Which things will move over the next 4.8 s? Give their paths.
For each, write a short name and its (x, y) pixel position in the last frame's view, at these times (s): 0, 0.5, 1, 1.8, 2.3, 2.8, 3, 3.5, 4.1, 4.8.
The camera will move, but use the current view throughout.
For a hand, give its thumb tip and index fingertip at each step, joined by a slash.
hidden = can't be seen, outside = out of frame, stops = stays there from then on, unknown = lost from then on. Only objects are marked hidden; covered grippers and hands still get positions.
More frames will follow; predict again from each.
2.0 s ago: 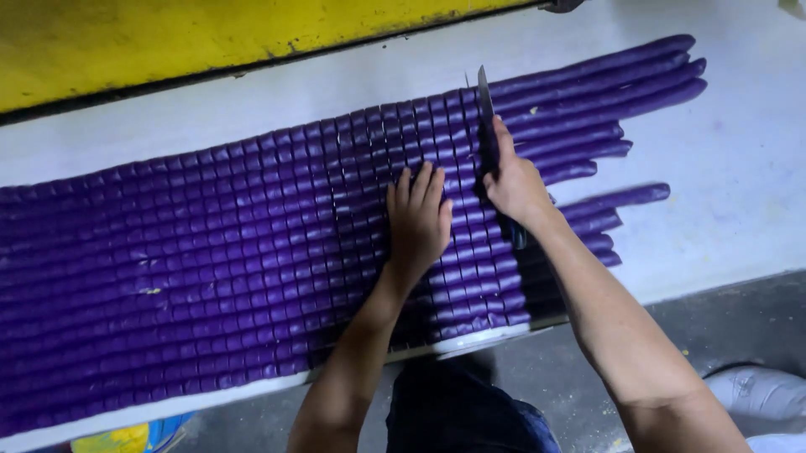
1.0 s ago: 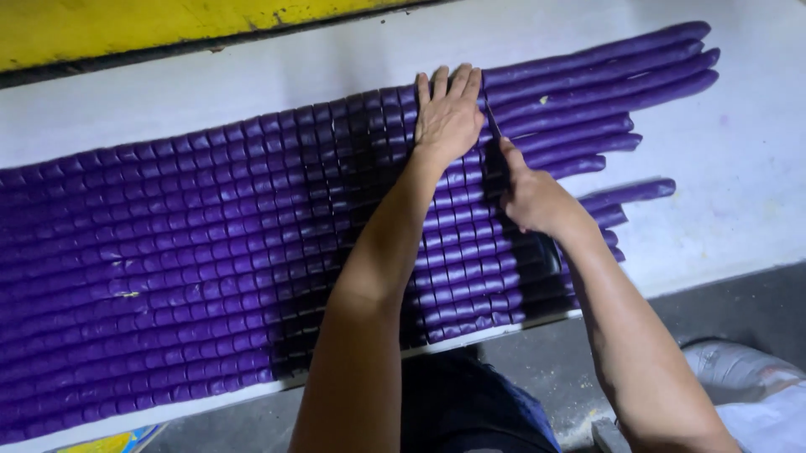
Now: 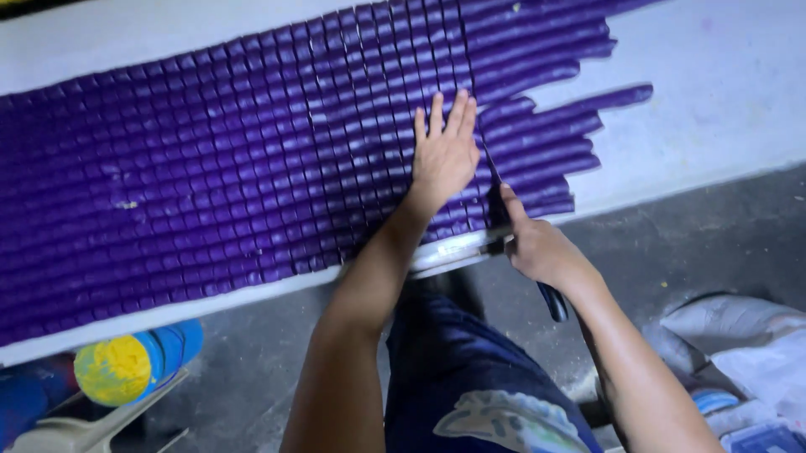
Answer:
kitchen knife with black and blue handle: (516, 220) (536, 280) (540, 164) (490, 55) (497, 61) (507, 101) (517, 161) (534, 217) (566, 310) (554, 140)
left hand: (472, 142)/(472, 100) (489, 220)/(491, 183) (501, 216)/(504, 177) (465, 9)/outside (466, 16)/outside (474, 87)/(479, 45) (477, 84)/(479, 39) (488, 150)/(489, 106) (502, 212)/(503, 171) (512, 147)/(511, 103)
right hand: (513, 251)/(505, 193) (520, 307)/(513, 241) (533, 185)/(541, 116) (485, 75)/(489, 5) (494, 79)/(482, 18) (493, 119)/(491, 65) (510, 185)/(508, 130) (521, 239)/(519, 180) (557, 332)/(550, 272) (538, 160)/(553, 92)

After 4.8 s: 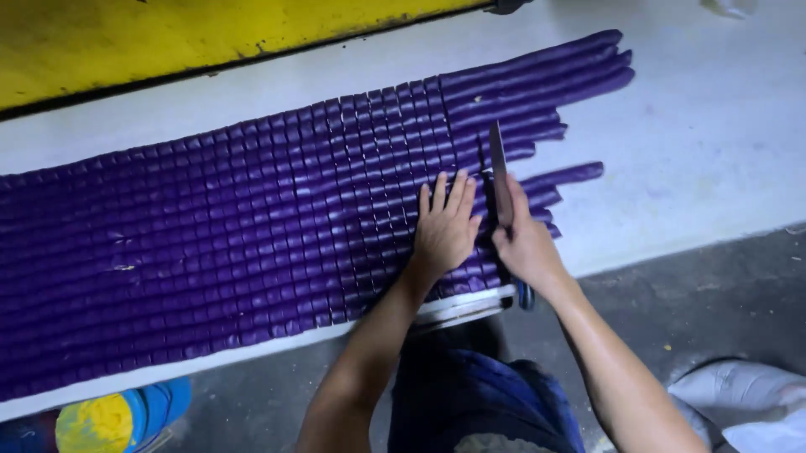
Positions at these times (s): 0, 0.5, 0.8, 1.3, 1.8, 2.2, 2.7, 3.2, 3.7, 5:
kitchen knife with black and blue handle: (508, 216) (472, 127) (471, 128) (466, 113) (482, 157) (493, 208) (509, 272) (520, 319) (583, 351) (484, 121)
left hand: (478, 218)/(473, 180) (434, 176)/(426, 142) (437, 112)/(435, 76) (446, 100)/(445, 69) (457, 150)/(459, 114) (462, 148)/(460, 114) (472, 205)/(471, 168) (485, 271)/(487, 238) (506, 280)/(506, 241) (452, 114)/(450, 77)
right hand: (495, 233)/(504, 174) (460, 145)/(463, 93) (460, 143)/(462, 93) (455, 122)/(455, 80) (466, 167)/(464, 122) (485, 228)/(479, 177) (504, 298)/(496, 239) (506, 333)/(503, 269) (574, 375)/(574, 298) (471, 135)/(474, 85)

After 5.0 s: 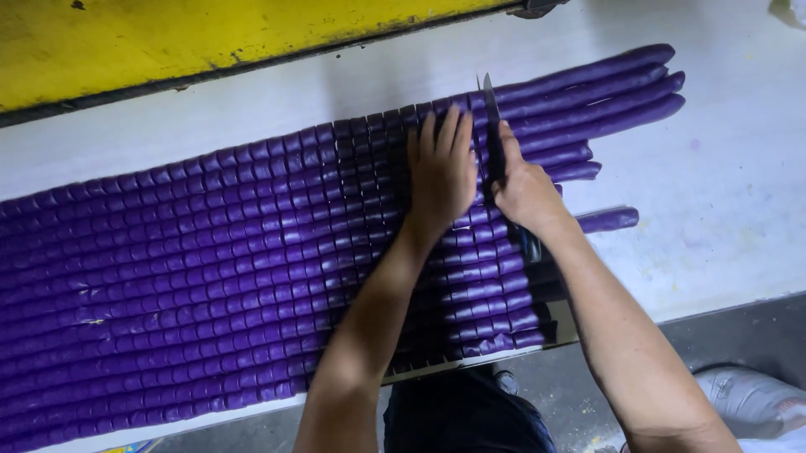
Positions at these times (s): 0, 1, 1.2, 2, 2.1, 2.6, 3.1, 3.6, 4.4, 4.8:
kitchen knife with black and blue handle: (508, 170) (522, 227) (528, 266) (543, 340) (543, 348) (556, 390) outside (620, 375) (591, 287) (532, 173)
small teardrop-shaped purple dough piece: hidden hidden hidden hidden hidden hidden hidden (514, 276) (396, 156) (329, 101)
left hand: (468, 153)/(469, 115) (488, 198)/(492, 157) (488, 192)/(489, 150) (500, 260)/(504, 222) (506, 291)/(512, 254) (522, 337)/(527, 301) (541, 342)/(539, 301) (534, 302)/(529, 274) (410, 165)/(414, 155) (423, 159)/(421, 114)
right hand: (492, 186)/(497, 125) (501, 230)/(502, 173) (517, 287)/(514, 227) (533, 357)/(526, 294) (532, 358)/(525, 289) (540, 397)/(538, 332) outside/(671, 451) (607, 398)/(621, 322) (583, 313)/(593, 240) (519, 195)/(527, 131)

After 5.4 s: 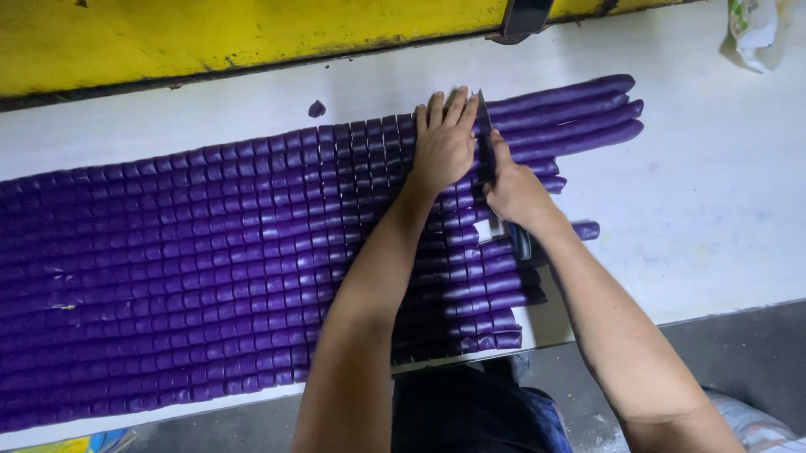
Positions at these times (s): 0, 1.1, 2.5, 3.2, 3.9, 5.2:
kitchen knife with black and blue handle: (499, 176) (512, 273) (540, 400) outside (589, 384) (512, 164)
small purple dough scrap: hidden hidden hidden (486, 294) (333, 147) (311, 123)
left hand: (471, 135)/(474, 97) (481, 208)/(482, 169) (494, 323)/(502, 286) (505, 325)/(518, 308) (353, 161)/(362, 157) (489, 128)/(489, 96)
right hand: (480, 190)/(487, 136) (502, 293)/(498, 236) (529, 420)/(524, 350) outside/(607, 418) (580, 402)/(589, 332) (493, 174)/(502, 121)

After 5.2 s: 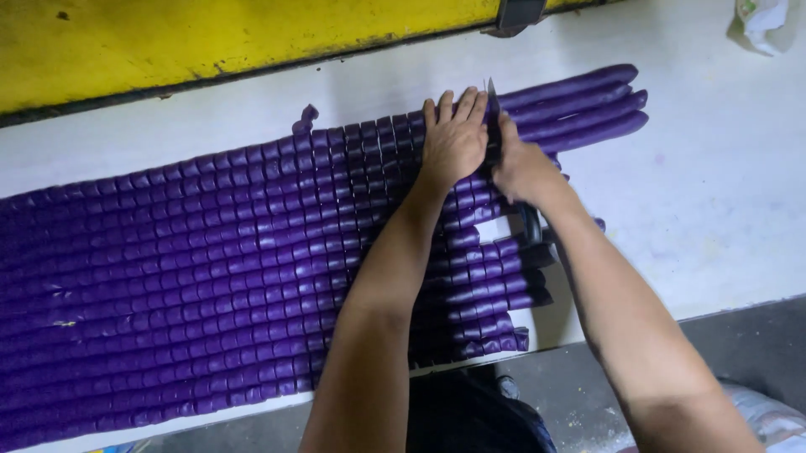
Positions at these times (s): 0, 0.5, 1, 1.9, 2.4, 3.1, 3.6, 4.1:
kitchen knife with black and blue handle: (510, 164) (520, 200) (530, 258) (527, 273) (533, 296) (573, 403) (570, 390) (560, 392)
left hand: (485, 126)/(483, 93) (483, 139)/(482, 101) (497, 189)/(494, 151) (496, 221)/(497, 206) (508, 268)/(511, 250) (515, 302)/(516, 291) (514, 301)/(518, 292) (526, 339)/(522, 325)
right hand: (491, 176)/(498, 119) (506, 220)/(504, 165) (528, 274)/(516, 212) (514, 293)/(513, 232) (525, 308)/(524, 251) (563, 414)/(549, 348) (563, 396)/(549, 340) (554, 409)/(546, 340)

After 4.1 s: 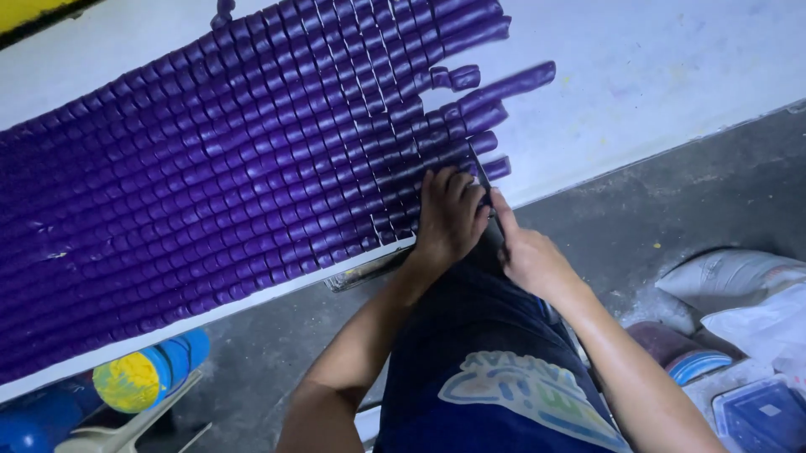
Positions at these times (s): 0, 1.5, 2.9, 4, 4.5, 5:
kitchen knife with black and blue handle: (509, 239) (551, 172) (569, 179) (464, 23) (458, 17) (464, 18)
short purple dough rope end: (497, 167) (497, 167) (455, 54) hidden hidden hidden
left hand: (485, 207)/(479, 192) (454, 66)/(450, 54) (455, 77)/(454, 61) (459, 89)/(450, 45) outside outside
right hand: (503, 256)/(493, 194) (544, 197)/(558, 129) (558, 202)/(585, 140) (460, 44)/outside (456, 29)/outside (464, 36)/outside

